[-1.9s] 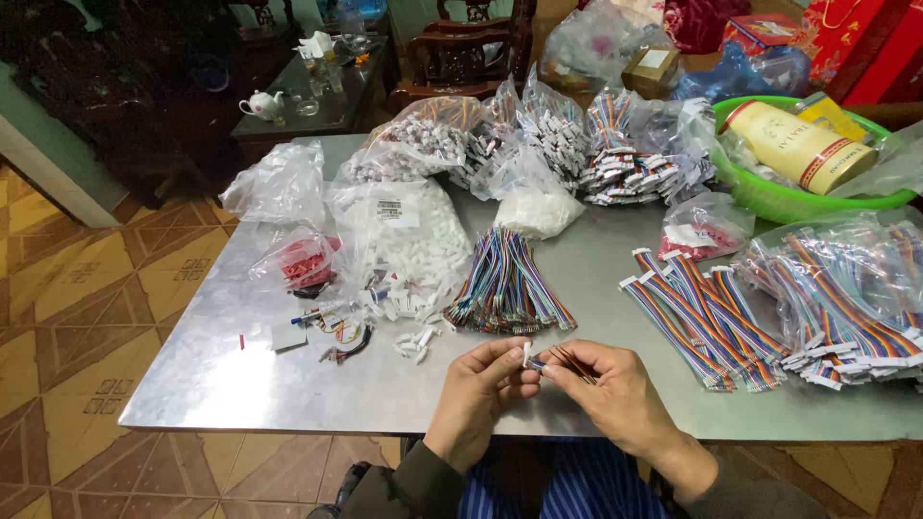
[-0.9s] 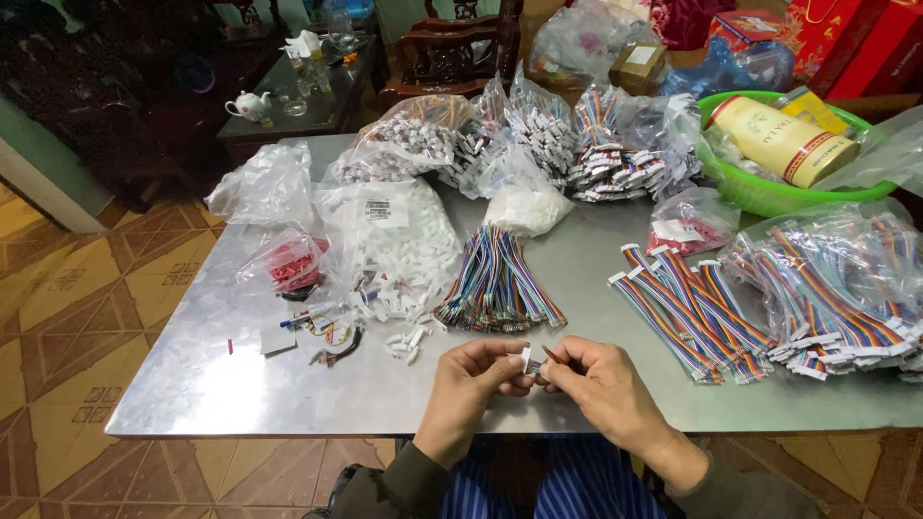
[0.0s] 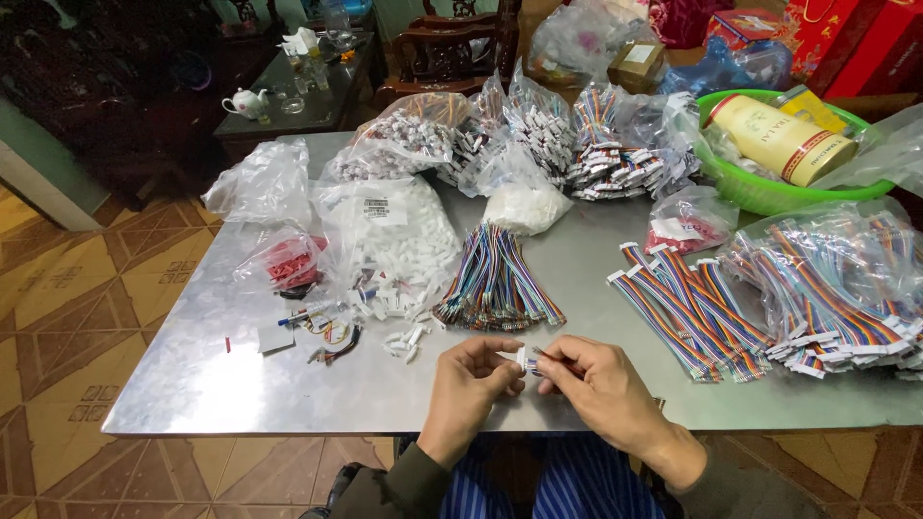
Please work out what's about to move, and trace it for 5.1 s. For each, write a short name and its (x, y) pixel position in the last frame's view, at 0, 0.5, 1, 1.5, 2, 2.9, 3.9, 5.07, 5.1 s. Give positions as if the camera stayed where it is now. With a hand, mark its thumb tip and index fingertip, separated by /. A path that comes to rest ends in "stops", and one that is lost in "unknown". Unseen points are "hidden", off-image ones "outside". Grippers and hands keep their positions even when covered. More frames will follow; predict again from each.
rainbow ribbon cable: (548, 366) (546, 364) (546, 362) (541, 361) (546, 365) (570, 409) (564, 432) (572, 412) (572, 412)
right hand: (536, 364)/(542, 383) (537, 360)/(549, 385) (535, 371)/(541, 383) (531, 368)/(536, 379) (534, 369)/(536, 378) (528, 377)/(531, 382) (531, 371)/(533, 385) (525, 382)/(528, 383) (525, 382)/(529, 383)

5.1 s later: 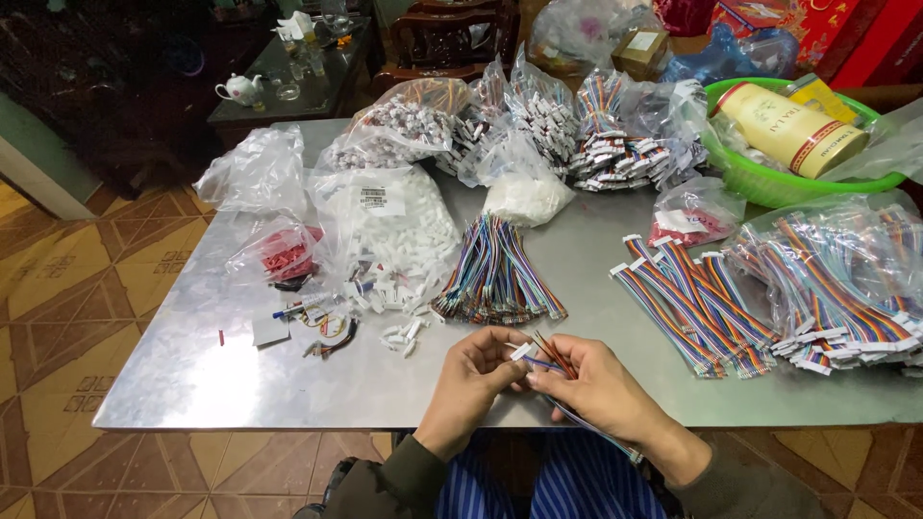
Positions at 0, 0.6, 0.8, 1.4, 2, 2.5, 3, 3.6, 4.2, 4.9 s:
rainbow ribbon cable: (574, 407) (574, 403) (573, 402) (552, 362) (545, 358) (542, 358) (536, 355) (532, 356) (571, 407) (568, 402)
left hand: (528, 364)/(529, 345) (529, 365)/(532, 348) (529, 370)/(532, 348) (521, 356)/(526, 347) (520, 357)/(522, 349) (518, 353)/(520, 347) (517, 354)/(516, 347) (517, 350)/(516, 376) (507, 341)/(520, 333) (524, 360)/(525, 342)
right hand: (526, 376)/(530, 377) (531, 374)/(525, 376) (529, 373)/(530, 375) (533, 368)/(538, 375) (533, 361)/(535, 370) (532, 367)/(532, 372) (532, 362)/(533, 371) (529, 363)/(526, 374) (533, 353)/(534, 365) (531, 364)/(531, 372)

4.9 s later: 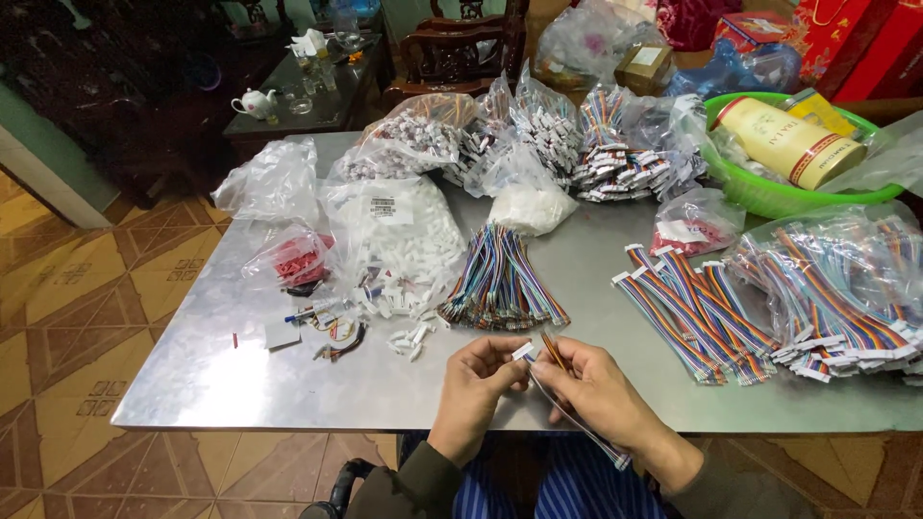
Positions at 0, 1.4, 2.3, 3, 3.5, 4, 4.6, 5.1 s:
rainbow ribbon cable: (570, 404) (550, 372) (580, 379) (534, 336) (539, 333) (580, 358) (561, 443) (584, 419)
white plastic connector: (522, 350) (527, 353) (577, 301) (535, 262) (540, 253) (591, 286) (552, 325) (518, 360)
left hand: (527, 362)/(528, 345) (522, 348)/(523, 366) (595, 424)/(590, 440) (550, 387)/(549, 402) (548, 386)/(537, 392) (587, 426)/(571, 432) (530, 356)/(523, 369) (522, 362)/(525, 355)
right hand: (534, 366)/(534, 374) (526, 373)/(548, 386) (572, 320)/(571, 330) (532, 374)/(537, 377) (532, 367)/(535, 372) (598, 311)/(598, 311) (529, 385)/(534, 396) (546, 353)/(547, 370)

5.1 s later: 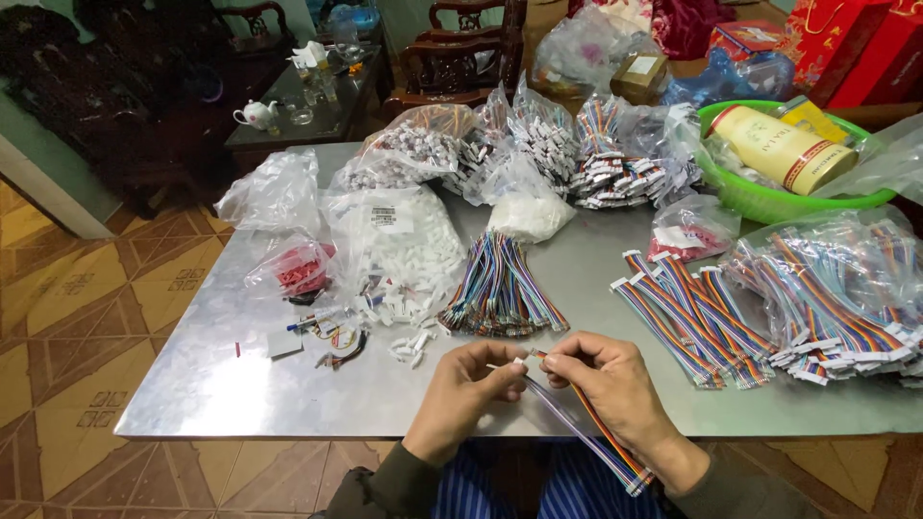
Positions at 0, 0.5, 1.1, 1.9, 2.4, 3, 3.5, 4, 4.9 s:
rainbow ribbon cable: (584, 422) (584, 427) (589, 430) (582, 436) (587, 437) (582, 426) (560, 395) (546, 382) (545, 379)
right hand: (546, 357)/(548, 374) (541, 362)/(538, 373) (543, 362)/(541, 370) (547, 366)/(543, 375) (550, 366)/(553, 376) (542, 365)/(539, 383) (541, 364)/(542, 380) (540, 365)/(542, 378) (533, 381)/(545, 393)

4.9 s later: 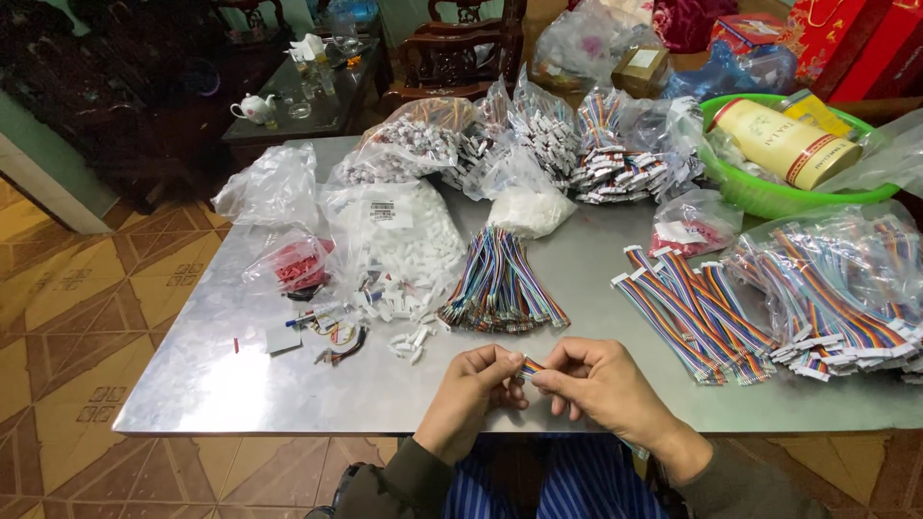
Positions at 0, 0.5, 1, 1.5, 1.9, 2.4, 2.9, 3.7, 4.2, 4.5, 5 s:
rainbow ribbon cable: (545, 375) (604, 362) (641, 305) stops
white plastic connector: (522, 363) (539, 321) (609, 261) stops
rainbow ribbon cable: hidden hidden (538, 290) (550, 313) (546, 320) (552, 327) (553, 331) (572, 331) (602, 359) (597, 380) (574, 427)
left hand: (520, 355)/(519, 373) (502, 337)/(512, 351) (523, 352)/(521, 358) (540, 367)/(538, 374) (536, 365)/(531, 376) (543, 373)/(531, 385) (542, 385)/(530, 394) (552, 389)/(541, 397) (580, 420)/(562, 424) (576, 427)/(564, 426) (532, 358)/(528, 373)
right hand: (533, 377)/(545, 389) (591, 350)/(596, 356) (545, 322)/(551, 305) (536, 358)/(546, 365) (536, 357)/(549, 372) (525, 369)/(528, 369) (529, 369)/(526, 372) (543, 356)/(546, 358) (591, 319)/(603, 323) (579, 331)/(590, 337) (527, 377)/(542, 390)

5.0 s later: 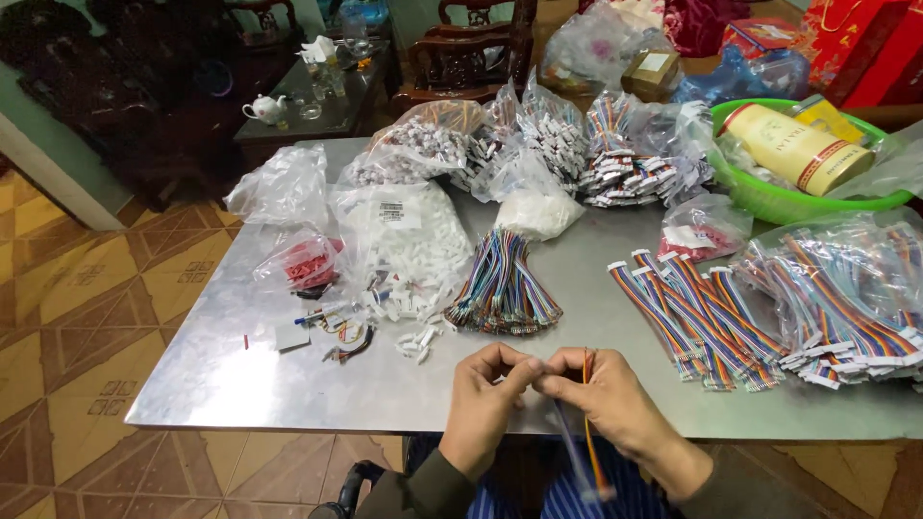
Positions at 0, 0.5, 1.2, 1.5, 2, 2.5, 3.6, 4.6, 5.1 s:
rainbow ribbon cable: (581, 430) (595, 397) (590, 370) (580, 363) (561, 343) (560, 345) (558, 351) (583, 399) (549, 351)
white plastic connector: hidden (416, 351) (517, 344) (520, 335) (526, 335) (530, 339) (531, 348) (531, 342) (532, 340)
left hand: (539, 359)/(535, 374) (437, 359)/(409, 354) (526, 355)/(520, 335) (517, 330)/(522, 323) (521, 329)/(534, 316) (524, 333)/(537, 322) (524, 352)/(536, 335) (525, 341)/(523, 358) (525, 340)/(522, 363)
right hand: (535, 379)/(550, 392) (548, 356)/(551, 361) (551, 341)/(553, 348) (545, 343)/(550, 354) (543, 346)/(545, 361) (546, 348)/(550, 362) (544, 356)/(545, 372) (533, 359)/(530, 369) (534, 356)/(538, 377)

